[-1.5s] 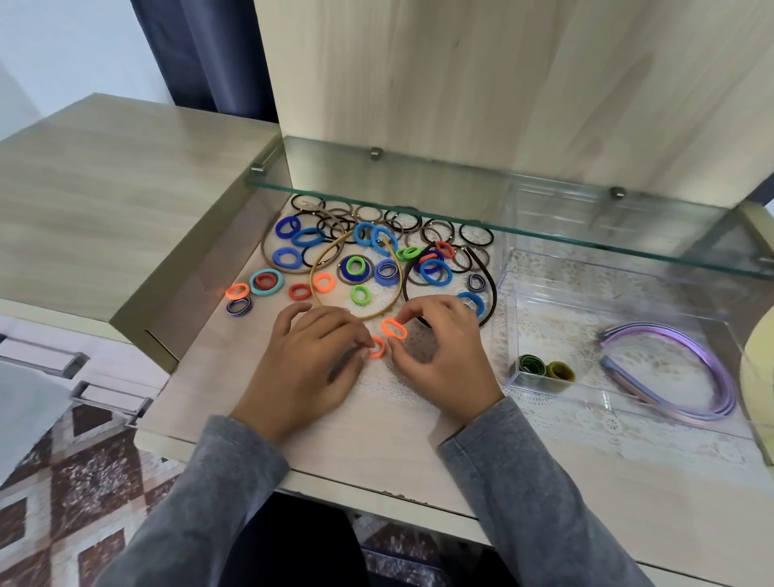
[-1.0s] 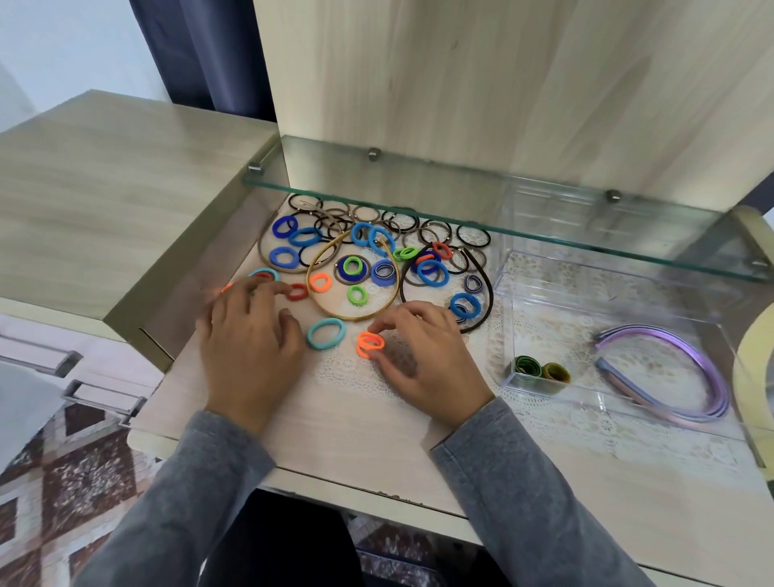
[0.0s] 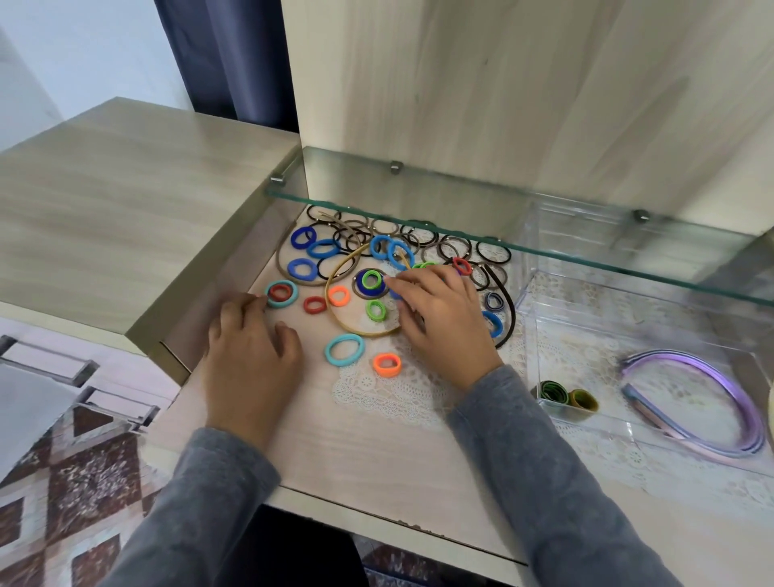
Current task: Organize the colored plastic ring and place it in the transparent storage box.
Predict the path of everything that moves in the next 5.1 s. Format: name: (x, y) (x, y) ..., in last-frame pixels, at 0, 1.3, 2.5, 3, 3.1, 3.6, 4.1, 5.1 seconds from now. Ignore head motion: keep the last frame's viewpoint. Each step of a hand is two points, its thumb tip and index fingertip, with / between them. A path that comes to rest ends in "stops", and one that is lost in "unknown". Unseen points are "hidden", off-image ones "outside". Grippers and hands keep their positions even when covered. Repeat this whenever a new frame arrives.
small orange ring: hidden (281, 315) (385, 344) (390, 358) stops
small orange ring: (337, 295) (361, 306) (416, 321) (417, 322) (417, 322) (418, 323) (389, 352) (386, 356)
left hand: (275, 326)/(261, 301) (277, 321)/(280, 315) (383, 352)/(379, 343) (391, 371)/(386, 356) (391, 370)/(384, 355) (370, 351)/(375, 330) (349, 340)/(355, 309) (348, 339)/(356, 312)
right hand: (403, 300)/(391, 280) (361, 307)/(359, 299) (417, 329)/(416, 322) (417, 332)/(417, 322) (417, 331)/(417, 322) (418, 329)/(420, 313) (389, 362)/(400, 321) (383, 379)/(390, 364)

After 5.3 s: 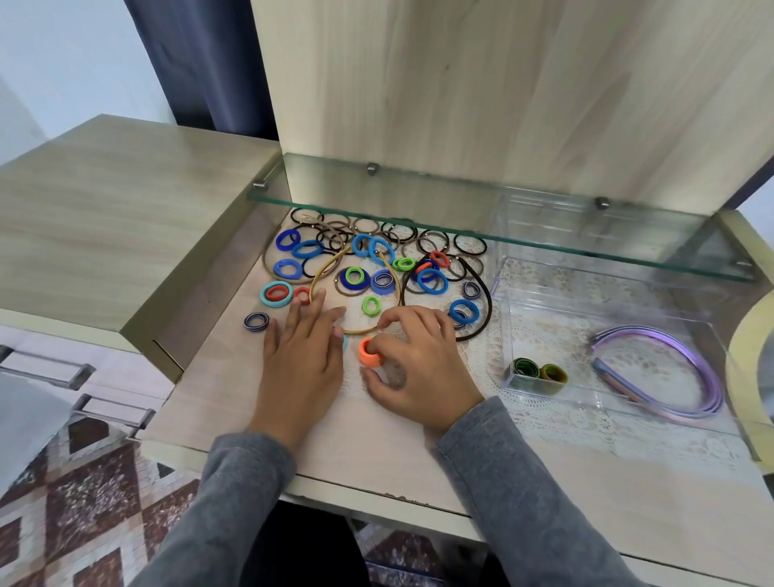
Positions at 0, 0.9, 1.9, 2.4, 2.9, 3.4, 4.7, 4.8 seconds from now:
small orange ring: (369, 358) (378, 359) (560, 349) (577, 374) (576, 388) (577, 392) stops
small orange ring: (369, 355) (380, 355) (562, 344) (577, 369) (578, 384) stops
small orange ring: (369, 351) (381, 352) (566, 340) (580, 363) (579, 379) stops
small orange ring: (369, 347) (383, 349) (572, 335) (583, 357) (580, 374) stops
left hand: (333, 330)/(342, 307) (364, 370)/(385, 311) (550, 364)/(584, 322) (553, 398)/(575, 340) (539, 395)/(570, 345) (540, 395)/(567, 356) (560, 407)/(553, 367) (560, 404)/(552, 367)
right hand: (366, 366)/(374, 355) (391, 364)/(386, 360) (567, 354)/(558, 339) (577, 368)/(565, 358) (609, 368)/(560, 373) (613, 385)/(557, 379) (596, 365)/(568, 368) (590, 371)/(569, 369)

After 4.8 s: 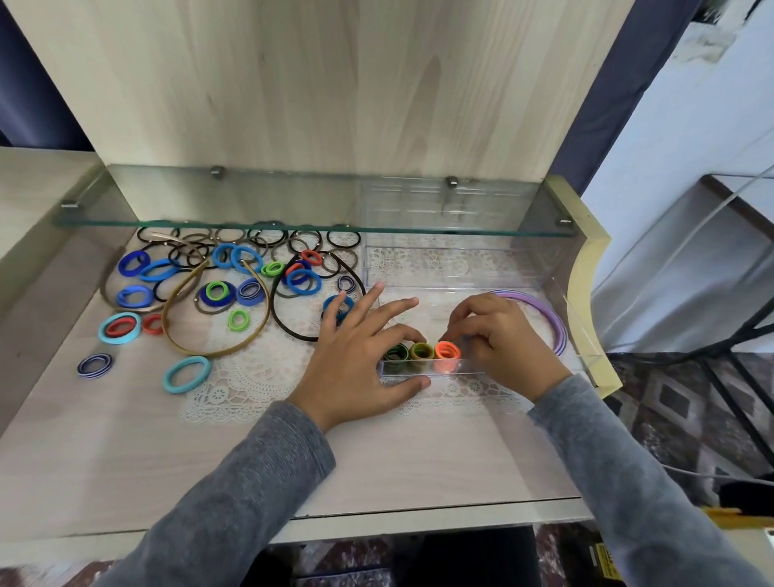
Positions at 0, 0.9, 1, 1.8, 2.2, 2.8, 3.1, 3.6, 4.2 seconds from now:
small lime green ring: (238, 321) (238, 321) (238, 321) (238, 321) (238, 321) (238, 321) (233, 324) (249, 355) (255, 366)
left hand: (429, 379)/(421, 345) (427, 374)/(417, 349) (427, 372)/(416, 350) (330, 309)/(344, 293) (232, 320)/(237, 297) (227, 334)/(240, 327) (234, 340)/(231, 323) (243, 365)/(245, 358) (245, 364)/(249, 337)
right hand: (462, 340)/(442, 342) (456, 336)/(438, 348) (456, 336)/(437, 348) (436, 298)/(417, 278) (293, 318)/(286, 278) (292, 330)/(295, 299) (296, 330)/(300, 300) (289, 321)/(290, 293) (268, 265)/(280, 267)

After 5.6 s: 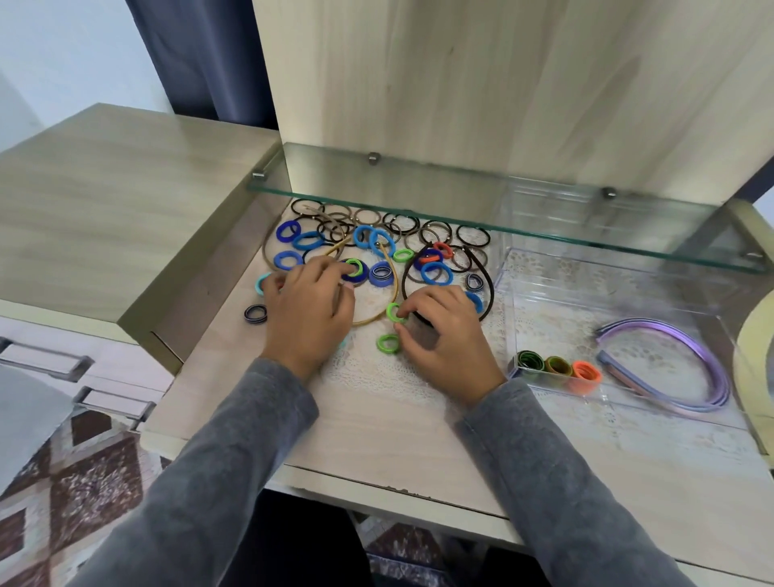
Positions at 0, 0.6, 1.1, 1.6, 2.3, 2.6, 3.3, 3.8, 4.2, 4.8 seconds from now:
small lime green ring: (395, 312) (390, 337) stops
small lime green ring: (353, 266) (354, 266) (352, 263) (351, 267) (389, 334) stops
small lime green ring: (403, 255) (403, 255) (403, 255) (403, 255) (403, 255) (403, 255) (403, 255) (403, 255) (403, 267) (404, 289)
left hand: (343, 284)/(350, 271) (354, 282)/(347, 266) (353, 281)/(346, 261) (353, 274)/(346, 264) (389, 339)/(389, 322) (392, 343)/(393, 324) (362, 308)/(363, 280) (361, 303)/(366, 284) stops
right hand: (396, 324)/(400, 316) (390, 349)/(389, 328) (388, 348)/(389, 330) (402, 330)/(400, 307) (432, 310)/(428, 299) (431, 311)/(427, 300) (420, 290)/(424, 261) (403, 257)/(406, 256) (402, 252)/(402, 244) (410, 300)/(408, 295)

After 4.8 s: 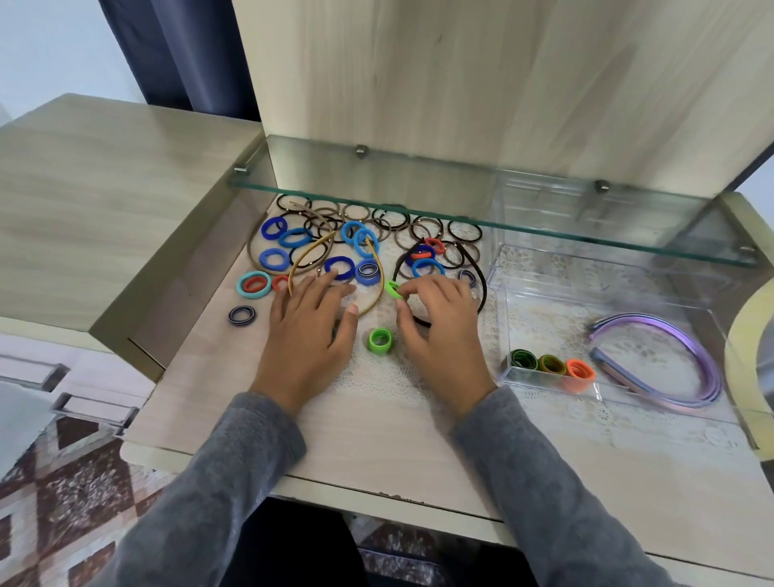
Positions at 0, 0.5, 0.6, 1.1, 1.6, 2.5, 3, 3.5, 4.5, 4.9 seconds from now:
small lime green ring: (380, 345) (380, 345) (380, 345) (380, 345) (380, 345) (388, 337) (464, 307) (531, 320) (520, 349) (521, 350)
small lime green ring: (380, 341) (380, 341) (380, 341) (380, 341) (380, 341) (390, 333) (467, 302) (534, 315) (521, 344) (521, 345)
small lime green ring: (380, 338) (380, 338) (380, 338) (380, 338) (380, 338) (391, 329) (470, 297) (537, 312) (521, 339) (522, 340)
small lime green ring: (394, 289) (384, 327) (383, 332) (381, 335) (380, 335) (393, 323) (474, 292) (541, 307) (522, 334) (522, 344)
left hand: (348, 307)/(353, 286) (347, 309)/(350, 288) (348, 309)/(351, 289) (348, 309)/(351, 289) (340, 316)/(352, 286) (363, 332)/(381, 288) (444, 330)/(473, 278) (510, 345)/(539, 289) (529, 379)/(532, 296) (528, 380)/(510, 339)
right hand: (401, 301)/(398, 295) (393, 337)/(389, 328) (392, 341)/(389, 334) (391, 352)/(383, 337) (389, 359)/(384, 344) (386, 329)/(383, 320) (467, 303)/(461, 287) (530, 321)/(526, 306) (551, 337)/(505, 323) (552, 345)/(511, 337)

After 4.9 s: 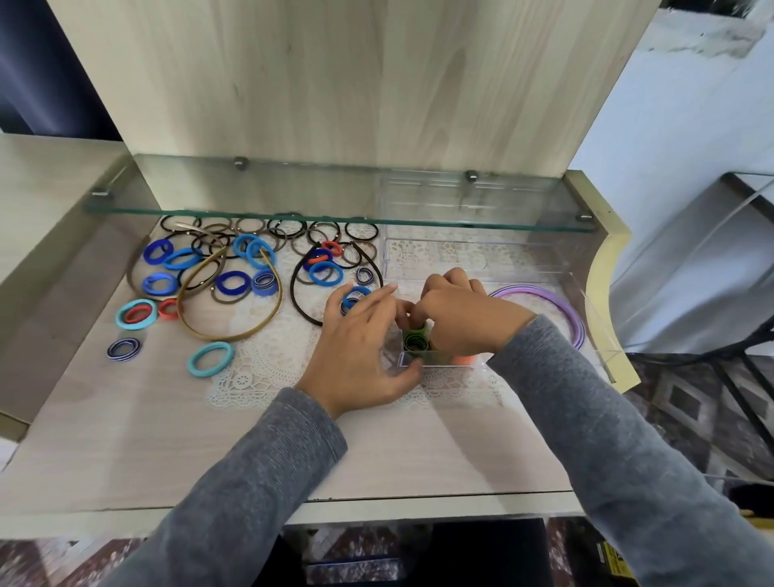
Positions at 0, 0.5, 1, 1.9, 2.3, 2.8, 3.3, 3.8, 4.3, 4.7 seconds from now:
left hand: (421, 360)/(402, 325) (420, 357)/(409, 331) (421, 355)/(409, 319) (429, 356)/(414, 297) (430, 355)/(413, 301) (432, 359)/(417, 308) (432, 360)/(416, 312) (432, 359)/(416, 313) (432, 360)/(417, 313) (414, 325)/(415, 298)
right hand: (440, 324)/(408, 324) (442, 321)/(405, 329) (452, 299)/(427, 313) (444, 313)/(413, 316) (442, 312)/(410, 313) (465, 329)/(431, 333) (474, 335)/(455, 333) (495, 326)/(463, 333) (470, 340)/(454, 341) (481, 325)/(451, 328)

